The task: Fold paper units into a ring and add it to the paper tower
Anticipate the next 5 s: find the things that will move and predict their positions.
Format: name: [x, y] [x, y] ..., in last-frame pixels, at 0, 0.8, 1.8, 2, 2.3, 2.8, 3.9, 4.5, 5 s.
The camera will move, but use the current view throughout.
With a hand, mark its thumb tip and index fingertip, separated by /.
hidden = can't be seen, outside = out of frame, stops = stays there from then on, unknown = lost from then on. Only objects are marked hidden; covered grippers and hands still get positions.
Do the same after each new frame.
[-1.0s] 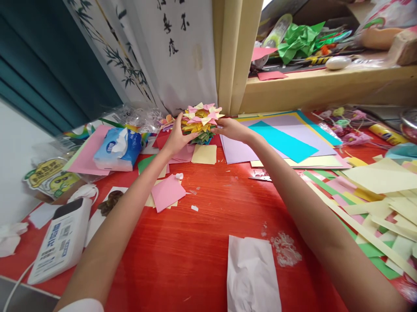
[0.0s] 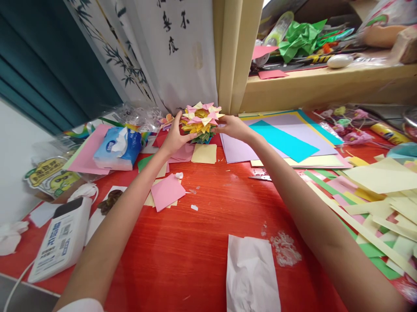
pink and yellow paper star ring: [202, 113] [200, 111] [205, 112] [205, 112] [211, 111] [208, 111] [205, 112] [200, 109] [199, 109]

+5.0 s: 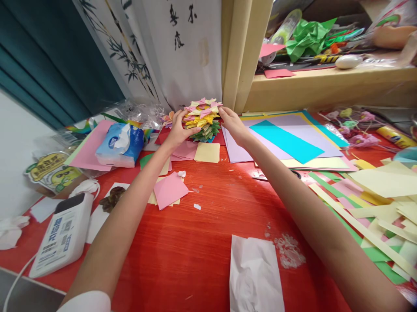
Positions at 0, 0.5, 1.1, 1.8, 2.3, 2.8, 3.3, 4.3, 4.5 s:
pink and yellow paper star ring: [203, 107] [202, 108] [200, 108] [205, 109] [207, 107] [207, 94] [206, 105] stops
right hand: [218, 108]/[213, 106] [209, 125]/[202, 102] [212, 117]/[206, 106] [213, 116]/[214, 101] [207, 122]/[218, 98] stops

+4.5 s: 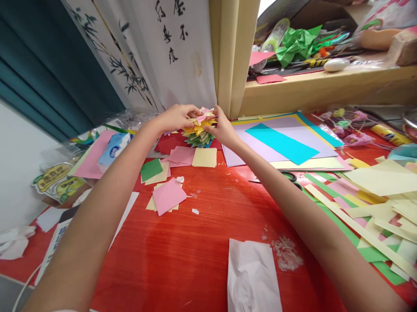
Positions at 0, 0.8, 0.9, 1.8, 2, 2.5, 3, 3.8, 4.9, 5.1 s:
pink and yellow paper star ring: [202, 114] [195, 108] [199, 150] [207, 183] stops
pink and yellow paper star ring: hidden [199, 117] [199, 117] [203, 112] [202, 113] [201, 113] [196, 92] [169, 60] stops
left hand: [196, 126]/[203, 116] [180, 119]/[188, 110] [190, 155]/[201, 149] [201, 127]/[202, 124] [200, 125]/[202, 122] [197, 121]/[201, 117] [184, 93]/[188, 89] [137, 82]/[149, 65] [142, 83]/[145, 62] [140, 80]/[144, 64]
right hand: [205, 127]/[212, 103] [206, 123]/[214, 102] [207, 119]/[215, 102] [218, 108]/[210, 111] [216, 108]/[210, 112] [213, 111]/[206, 110] [209, 85]/[206, 84] unknown

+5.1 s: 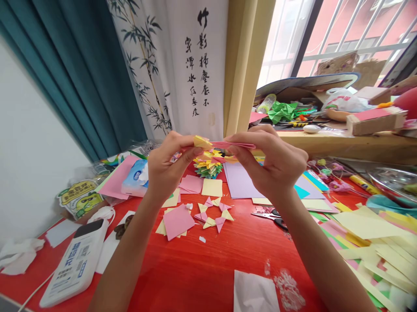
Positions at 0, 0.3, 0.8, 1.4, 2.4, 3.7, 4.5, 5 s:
pink and yellow paper star ring: [220, 147] [219, 147] [220, 155] [215, 165] [204, 138] [199, 151] [208, 151] [207, 151]
left hand: [200, 149]/[205, 144] [200, 149]/[205, 143] [202, 151]/[209, 148] [208, 151]/[210, 158] [189, 137]/[190, 142] [194, 141]/[191, 137] [197, 149]/[199, 143] [196, 148]/[198, 142]
right hand: [234, 149]/[225, 145] [234, 149]/[225, 145] [228, 144]/[221, 144] [220, 147]/[214, 152] [228, 146]/[219, 153] [217, 153]/[209, 146] stops

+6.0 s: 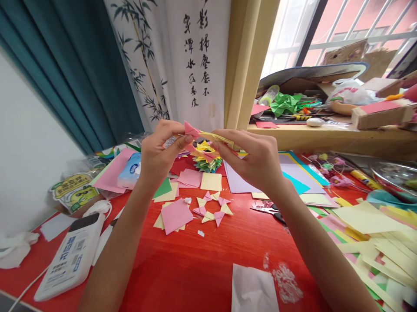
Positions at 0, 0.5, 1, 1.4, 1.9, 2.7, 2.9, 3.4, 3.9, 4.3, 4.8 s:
pink and yellow paper star ring: [208, 144] [208, 145] [208, 145] [207, 144] [206, 145] [207, 147] [208, 148] [209, 150] [209, 152] [210, 154] [209, 159]
left hand: [194, 138]/[197, 134] [194, 138]/[197, 134] [194, 139]/[196, 134] [193, 138]/[197, 132] [194, 139]/[198, 135] [197, 140]/[199, 140] [198, 142]/[200, 142] [199, 143]/[201, 144] [202, 144]/[202, 144] [203, 146]/[202, 148] [203, 147]/[204, 150]
right hand: [220, 143]/[209, 137] [220, 143]/[210, 137] [219, 144]/[209, 139] [219, 144]/[208, 138] [219, 144]/[208, 137] [216, 145]/[209, 142] [217, 146]/[210, 145] [213, 145]/[208, 142] [217, 144]/[210, 144] [214, 144]/[211, 145] [211, 147]/[209, 153]

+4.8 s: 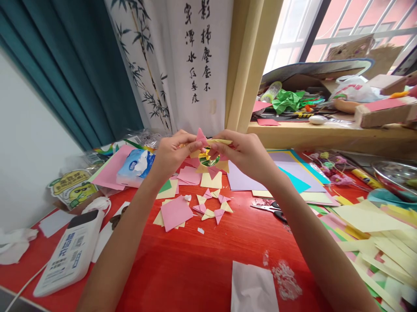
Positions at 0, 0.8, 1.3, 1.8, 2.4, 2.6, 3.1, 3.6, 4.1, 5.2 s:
left hand: [203, 144]/[204, 147] [206, 144]/[207, 148] [204, 144]/[207, 144] [204, 145]/[207, 141] [204, 144]/[207, 141] [204, 145]/[207, 143] [202, 138]/[205, 133] [200, 141]/[199, 145] [203, 142]/[202, 146] [206, 144]/[204, 147]

